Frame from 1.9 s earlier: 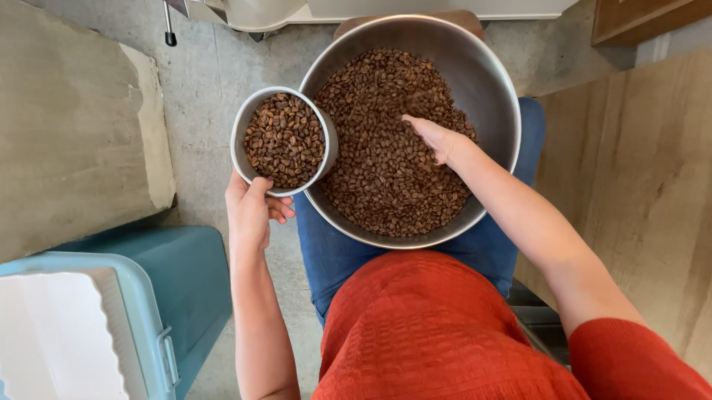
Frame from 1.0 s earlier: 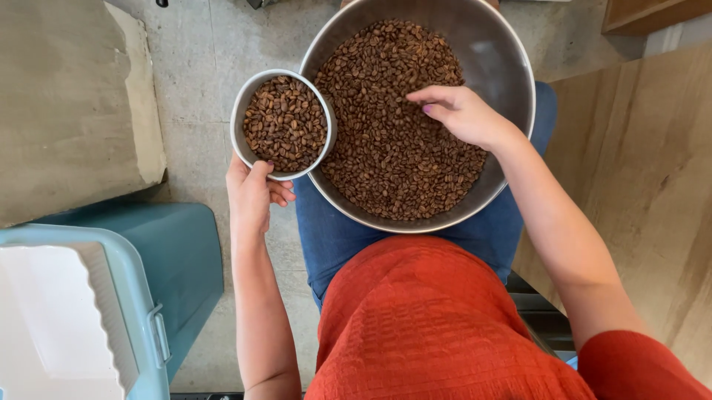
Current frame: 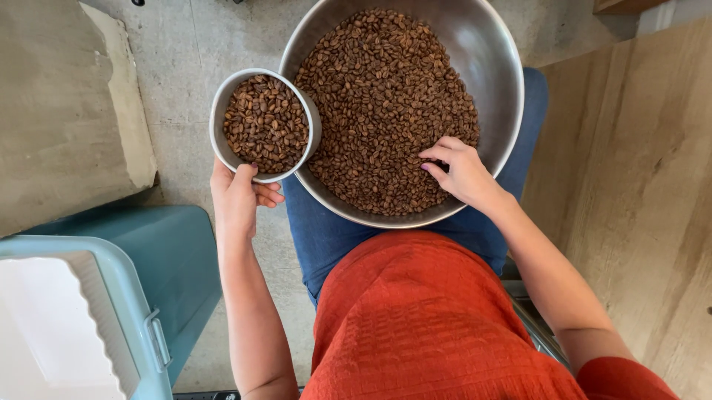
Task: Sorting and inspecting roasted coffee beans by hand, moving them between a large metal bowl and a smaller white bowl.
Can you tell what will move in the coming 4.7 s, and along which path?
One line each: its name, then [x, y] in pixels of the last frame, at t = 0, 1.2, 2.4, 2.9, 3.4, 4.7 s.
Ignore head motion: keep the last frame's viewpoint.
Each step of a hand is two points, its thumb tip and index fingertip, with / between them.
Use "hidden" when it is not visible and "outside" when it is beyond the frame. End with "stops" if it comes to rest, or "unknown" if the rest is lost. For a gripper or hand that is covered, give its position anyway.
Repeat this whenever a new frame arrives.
small white bowl of coffee beans: [265, 126] [285, 140] [280, 140] [269, 143] stops
left hand: [252, 165]/[248, 156] [261, 181]/[260, 150] [256, 179]/[253, 154] [248, 178]/[247, 163] stops
right hand: [427, 164]/[420, 159] [413, 66]/[404, 60] [396, 23]/[382, 16] [400, 51]/[411, 65] [386, 93]/[378, 108] [382, 138]/[366, 126]

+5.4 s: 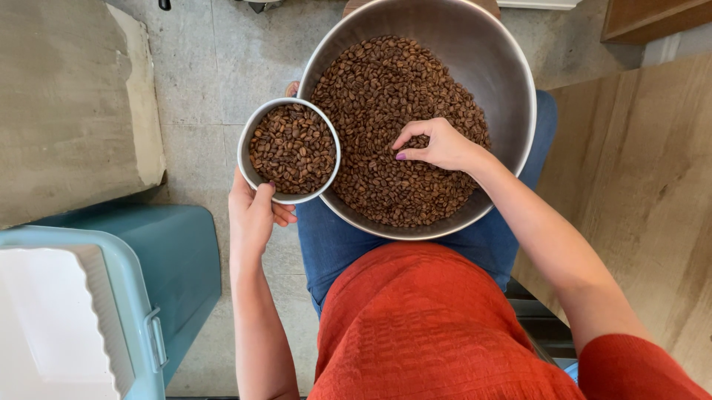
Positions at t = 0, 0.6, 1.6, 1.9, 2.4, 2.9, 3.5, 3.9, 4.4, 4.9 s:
left hand: [267, 184]/[267, 172] [267, 186]/[268, 170] [271, 186]/[272, 169] [271, 185]/[272, 170] [271, 186]/[272, 170] [271, 186]/[272, 169] [268, 189]/[259, 161] [265, 193]/[252, 159] [269, 193]/[256, 158] [274, 189]/[270, 168]
right hand: [396, 155]/[392, 149] [405, 144]/[409, 143] [451, 142]/[432, 136] [423, 184]/[418, 176] [418, 181]/[414, 178] [336, 154]/[327, 146] [369, 188]/[369, 162] [374, 148]/[383, 128] [403, 151]/[395, 136] [459, 123]/[464, 129]

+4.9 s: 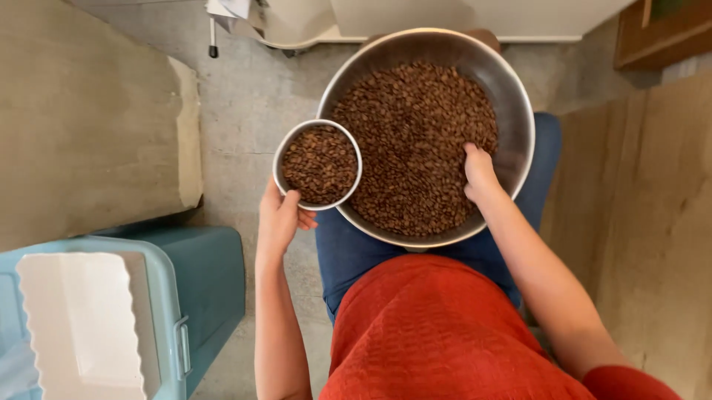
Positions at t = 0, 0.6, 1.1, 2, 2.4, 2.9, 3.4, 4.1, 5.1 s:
right hand: [460, 138]/[468, 146] [402, 160]/[407, 153] [393, 122]/[392, 114] [396, 122]/[390, 117] [393, 122]/[389, 119] [395, 122]/[391, 123] [303, 178]/[282, 167] [414, 149]/[420, 147] [409, 199]/[407, 197]

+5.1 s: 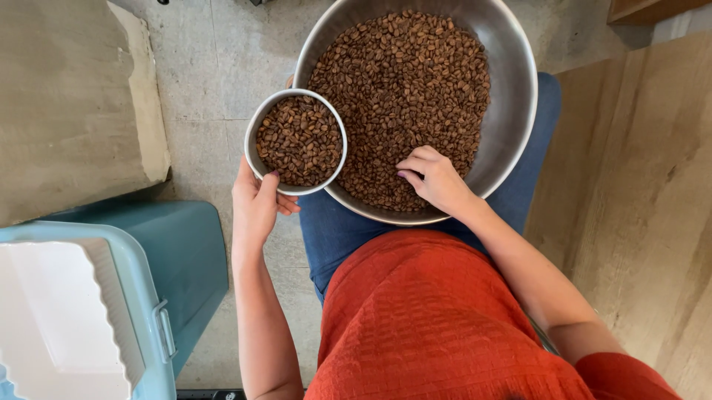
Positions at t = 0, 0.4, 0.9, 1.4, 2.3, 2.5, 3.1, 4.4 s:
small white bowl of coffee beans: [296, 141] [309, 147] [307, 141] stops
left hand: [271, 174]/[270, 154] [280, 179]/[278, 154] [277, 174]/[279, 146] [273, 168]/[268, 143] [277, 168]/[274, 140] [275, 169]/[275, 147] stops
right hand: [401, 170]/[398, 169] [374, 169]/[364, 167] [483, 62]/[484, 47] [428, 85]/[430, 83] [429, 57]/[423, 50] [418, 62]/[420, 50] [420, 67]/[423, 67] [459, 108]/[450, 114]

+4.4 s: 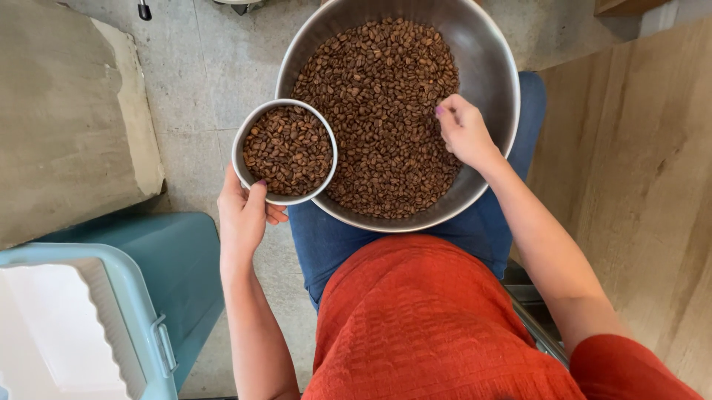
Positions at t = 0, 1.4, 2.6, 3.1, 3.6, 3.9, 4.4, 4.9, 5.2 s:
small white bowl of coffee beans: [285, 151] [285, 153] [283, 155] [283, 155] [283, 154] [282, 154] [284, 154] [310, 161] [327, 169]
left hand: [257, 183]/[258, 163] [256, 185]/[256, 161] [254, 187]/[252, 161] [253, 188]/[249, 159] [252, 187]/[244, 154] [253, 187]/[245, 156] [254, 186]/[241, 155] [280, 198]/[266, 161] [290, 209]/[292, 160]
right hand: [442, 111]/[434, 118] [403, 111]/[386, 118] [396, 126]/[387, 102] [388, 95]/[399, 102] [396, 122]/[388, 117] [373, 128]/[369, 124] [371, 120]/[370, 120] [331, 163]/[324, 150] [521, 64]/outside

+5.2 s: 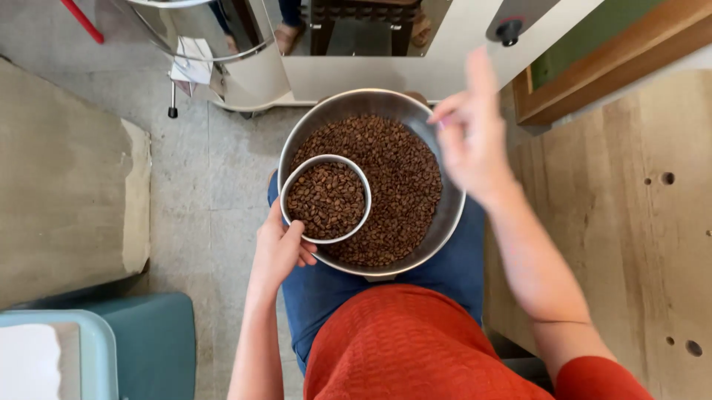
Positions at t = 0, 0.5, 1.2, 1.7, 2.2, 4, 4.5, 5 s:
small white bowl of coffee beans: [326, 199] [345, 171] [354, 190] [347, 189] [347, 188] [428, 208] [378, 189] [327, 215]
left hand: [296, 228]/[298, 194] [307, 207]/[305, 169] [319, 219]/[318, 182] [315, 219]/[311, 185] [314, 221]/[307, 184] [395, 223]/[388, 185] [343, 218]/[336, 179] [296, 254]/[288, 204]

